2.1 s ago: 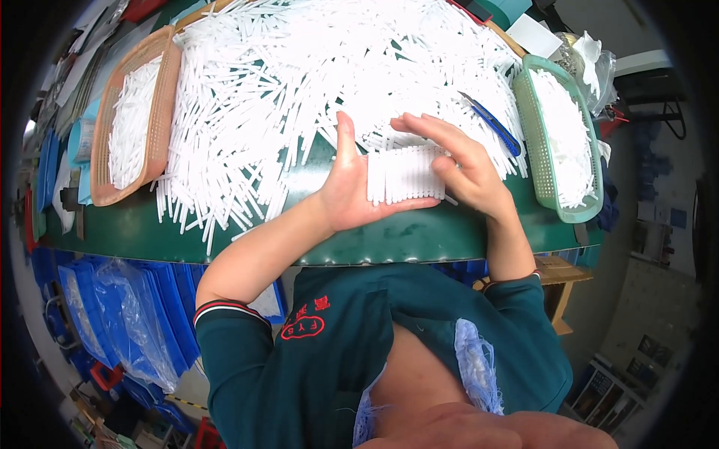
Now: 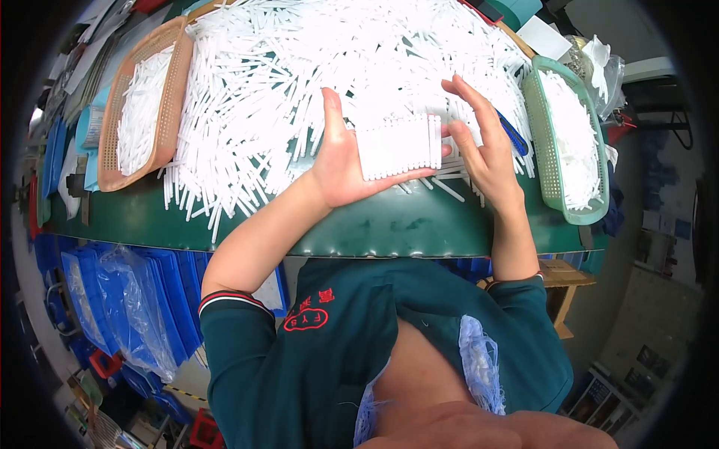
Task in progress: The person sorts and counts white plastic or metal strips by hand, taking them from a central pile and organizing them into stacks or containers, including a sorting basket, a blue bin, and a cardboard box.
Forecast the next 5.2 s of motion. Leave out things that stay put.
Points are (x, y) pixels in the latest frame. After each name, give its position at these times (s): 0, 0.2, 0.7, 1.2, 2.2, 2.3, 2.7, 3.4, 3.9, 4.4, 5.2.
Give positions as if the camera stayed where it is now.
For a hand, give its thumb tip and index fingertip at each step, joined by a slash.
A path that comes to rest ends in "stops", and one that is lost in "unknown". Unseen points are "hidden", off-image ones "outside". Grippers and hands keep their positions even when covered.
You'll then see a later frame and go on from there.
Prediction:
bunch of white plastic strips: (398, 147) (397, 146) (396, 145) (396, 143) (392, 142) (392, 143) (391, 148) (399, 144) (395, 143) (384, 128) (382, 124)
right hand: (446, 129)/(454, 86) (458, 119)/(459, 80) (454, 121)/(457, 85) (433, 170)/(432, 105) (423, 165)/(413, 108) (422, 166)/(411, 109) (406, 172)/(398, 116) (596, 126)/(559, 78) (422, 166)/(422, 113) (402, 148)/(393, 152) (400, 163)/(397, 172)

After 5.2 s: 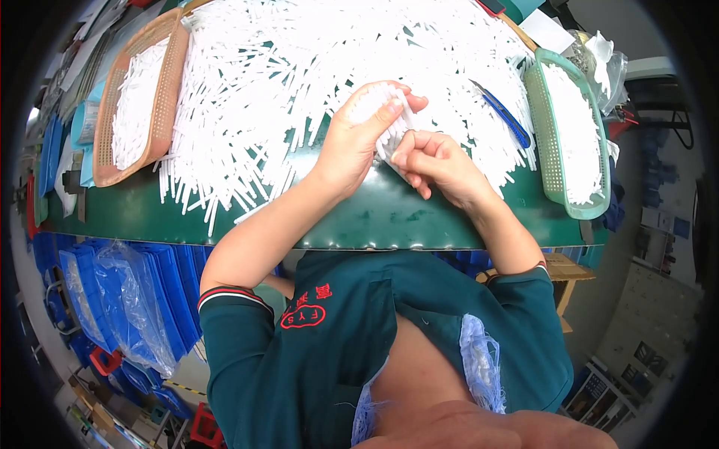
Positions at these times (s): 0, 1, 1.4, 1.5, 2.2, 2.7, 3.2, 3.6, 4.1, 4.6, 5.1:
bunch of white plastic strips: (382, 113) (382, 114) (382, 112) (382, 112) (377, 114) (384, 117) (346, 117) (371, 141) (375, 144) stops
left hand: (400, 103)/(404, 89) (397, 100)/(399, 86) (390, 95)/(394, 83) (393, 97)/(396, 83) (378, 86)/(388, 80) (395, 97)/(403, 85) (348, 68)/(361, 74) (402, 100)/(407, 122) stops
right hand: (400, 153)/(397, 162) (400, 140)/(395, 142) (397, 142)/(393, 140) (398, 140)/(393, 139) (398, 192)/(403, 202) (399, 137)/(394, 141) (423, 133)/(419, 141) (416, 134)/(398, 138) (412, 134)/(400, 137) stops

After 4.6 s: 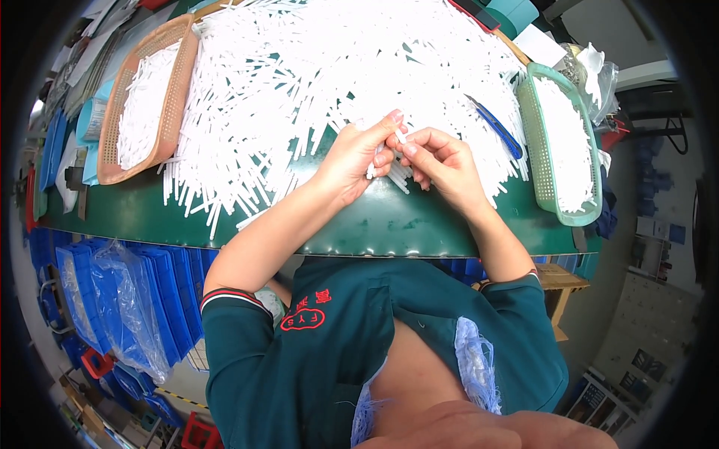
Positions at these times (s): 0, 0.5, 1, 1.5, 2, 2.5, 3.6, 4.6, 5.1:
bunch of white plastic strips: (374, 157) (375, 158) (361, 140) (363, 141) (375, 151) (376, 155) (377, 154) (382, 152) (389, 157)
blue utility knife: (498, 128) (498, 128) (492, 114) (456, 121) (436, 131) (435, 133) (434, 133) (505, 130) (505, 130)
left hand: (397, 112)/(401, 132) (398, 114)/(402, 136) (377, 94)/(382, 111) (379, 100)/(389, 107) (390, 111)/(403, 120) (390, 111)/(395, 128) (389, 111)/(401, 123) (397, 117)/(410, 128) (413, 145)/(422, 139)
right hand: (408, 148)/(398, 149) (407, 148)/(398, 150) (487, 111)/(495, 102) (439, 117)/(441, 98) (407, 129)/(422, 122) (406, 131)/(421, 124) (408, 132)/(422, 123) (399, 163)/(418, 89) (398, 175)/(405, 104)

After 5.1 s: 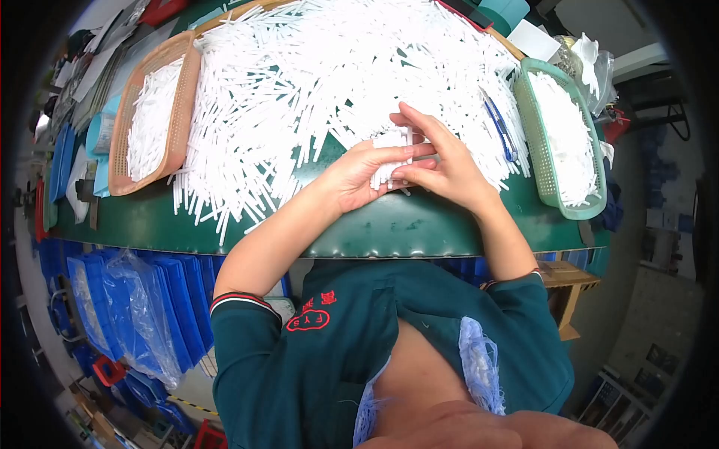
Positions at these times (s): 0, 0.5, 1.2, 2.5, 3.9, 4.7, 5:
bunch of white plastic strips: (390, 161) (395, 158) (403, 161) (407, 166) (396, 149) (383, 130) (378, 123)
left hand: (412, 148)/(422, 142) (402, 141)/(418, 142) (364, 107)/(431, 129) (351, 106)/(431, 143) (329, 94)/(424, 119) unknown
right hand: (399, 178)/(401, 108) (407, 173)/(411, 102) (417, 169)/(414, 105) (412, 177)/(409, 130) (464, 118)/(459, 88) (465, 116)/(459, 88) (447, 120)/(445, 92)

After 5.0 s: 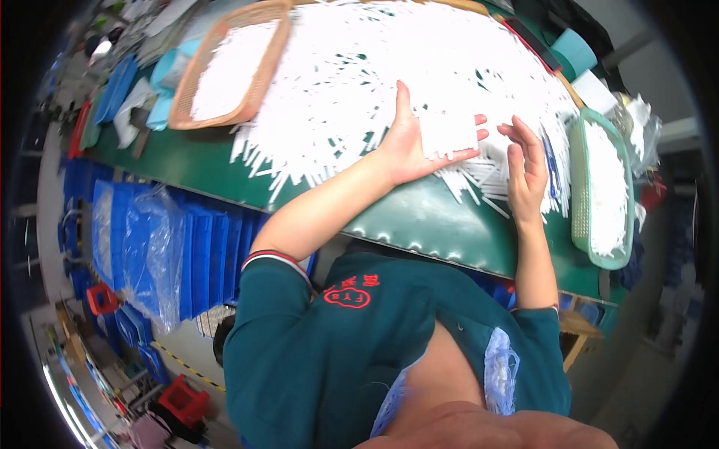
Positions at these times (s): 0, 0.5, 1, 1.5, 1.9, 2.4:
bunch of white plastic strips: (447, 131) (213, 70) hidden hidden hidden hidden
left hand: (391, 78)/(469, 107) (170, 41)/(211, 27) (395, 66)/(375, 33) (419, 88)/(400, 51) (419, 80)/(411, 56) (441, 61)/(439, 55)
right hand: (509, 144)/(512, 119) (490, 141)/(491, 117) (444, 170)/(461, 125) (424, 175)/(439, 126) (424, 166)/(440, 125) (454, 127)/(494, 79)

